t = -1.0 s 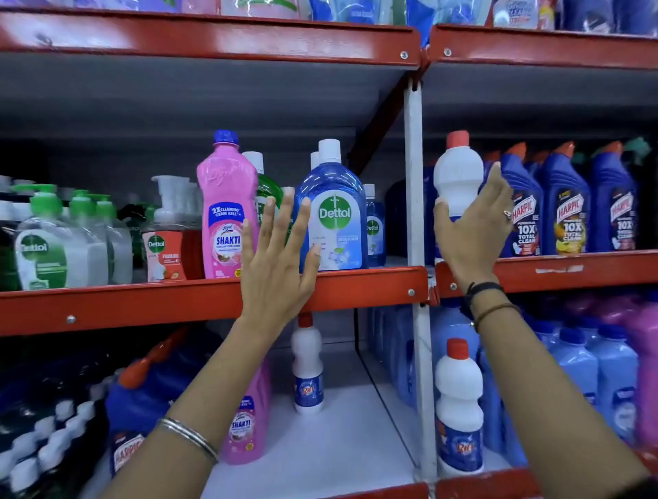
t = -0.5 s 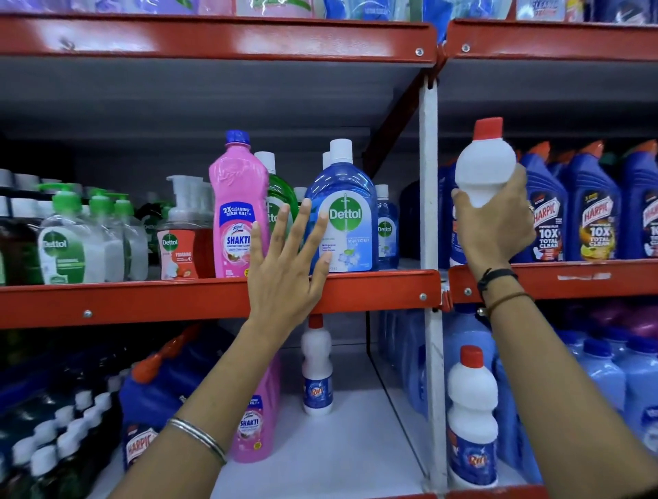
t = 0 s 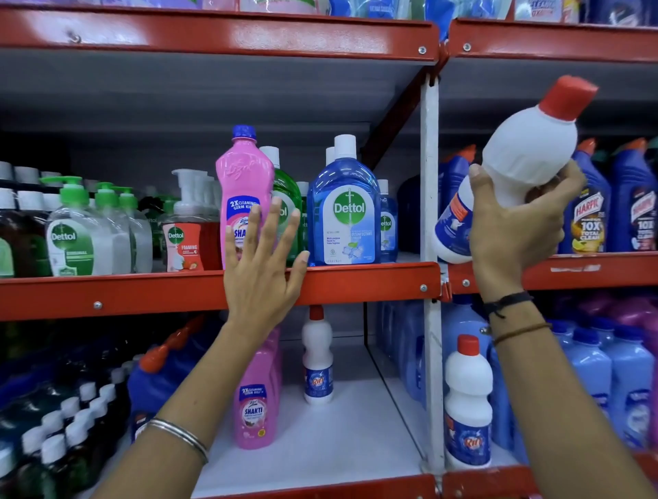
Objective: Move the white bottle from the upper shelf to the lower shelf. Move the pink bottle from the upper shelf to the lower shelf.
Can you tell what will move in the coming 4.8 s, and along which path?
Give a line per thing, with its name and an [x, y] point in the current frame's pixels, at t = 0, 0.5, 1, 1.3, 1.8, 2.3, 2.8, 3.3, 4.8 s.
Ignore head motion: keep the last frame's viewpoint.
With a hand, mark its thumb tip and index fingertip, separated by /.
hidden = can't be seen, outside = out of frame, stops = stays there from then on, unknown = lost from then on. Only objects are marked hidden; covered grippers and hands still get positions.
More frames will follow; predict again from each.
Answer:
white bottle with red cap: [511, 173] [432, 290] [340, 386] [327, 379] [318, 374] [314, 367] stops
white bottle with red cap: [468, 402] [468, 402] [468, 402] [468, 402] [468, 402] [468, 402] [467, 400] [446, 382] [318, 403]
left hand: [303, 252]/[291, 211] [283, 252]/[271, 209] [283, 252]/[271, 210] [283, 253]/[269, 210] [284, 253]/[268, 210] [285, 253]/[271, 211] [283, 252]/[268, 208] [282, 251]/[266, 209] [253, 256]/[241, 214]
right hand: [478, 160]/[555, 156] [411, 288]/[468, 270] [316, 390]/[355, 356] [305, 378]/[337, 354] [297, 370]/[330, 356] [407, 375]/[437, 365] [450, 392]/[490, 379] [421, 367]/[464, 350] [294, 335]/[328, 311]

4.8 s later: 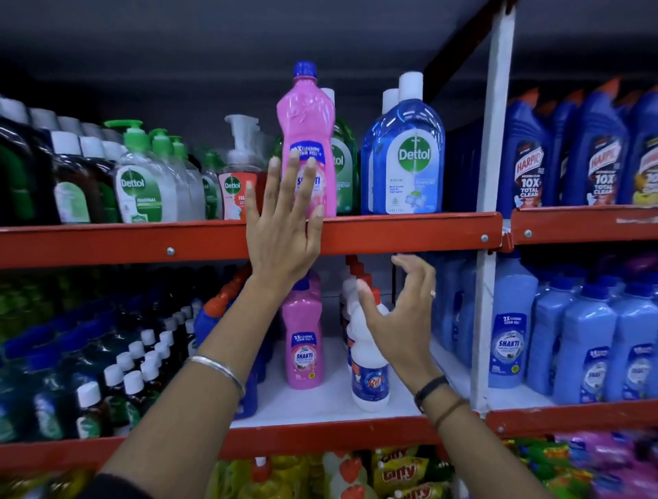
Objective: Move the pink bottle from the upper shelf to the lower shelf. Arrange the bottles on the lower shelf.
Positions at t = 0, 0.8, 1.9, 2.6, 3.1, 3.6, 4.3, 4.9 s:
pink Shakti bottle with blue cap: [306, 140] [319, 136] [298, 349] stops
left hand: [319, 204]/[307, 161] [264, 222]/[247, 177] [263, 221]/[252, 183] [263, 222]/[252, 184] [326, 314]/[327, 283] [338, 358]/[352, 341] [339, 353]/[354, 342] [344, 376]/[349, 352]
right hand: [362, 281]/[393, 259] [280, 152]/[348, 133] [270, 358]/[321, 335] [275, 364]/[322, 341] [402, 352]/[397, 343] [419, 344]/[386, 353] [423, 347]/[388, 354] [415, 370]/[395, 359]

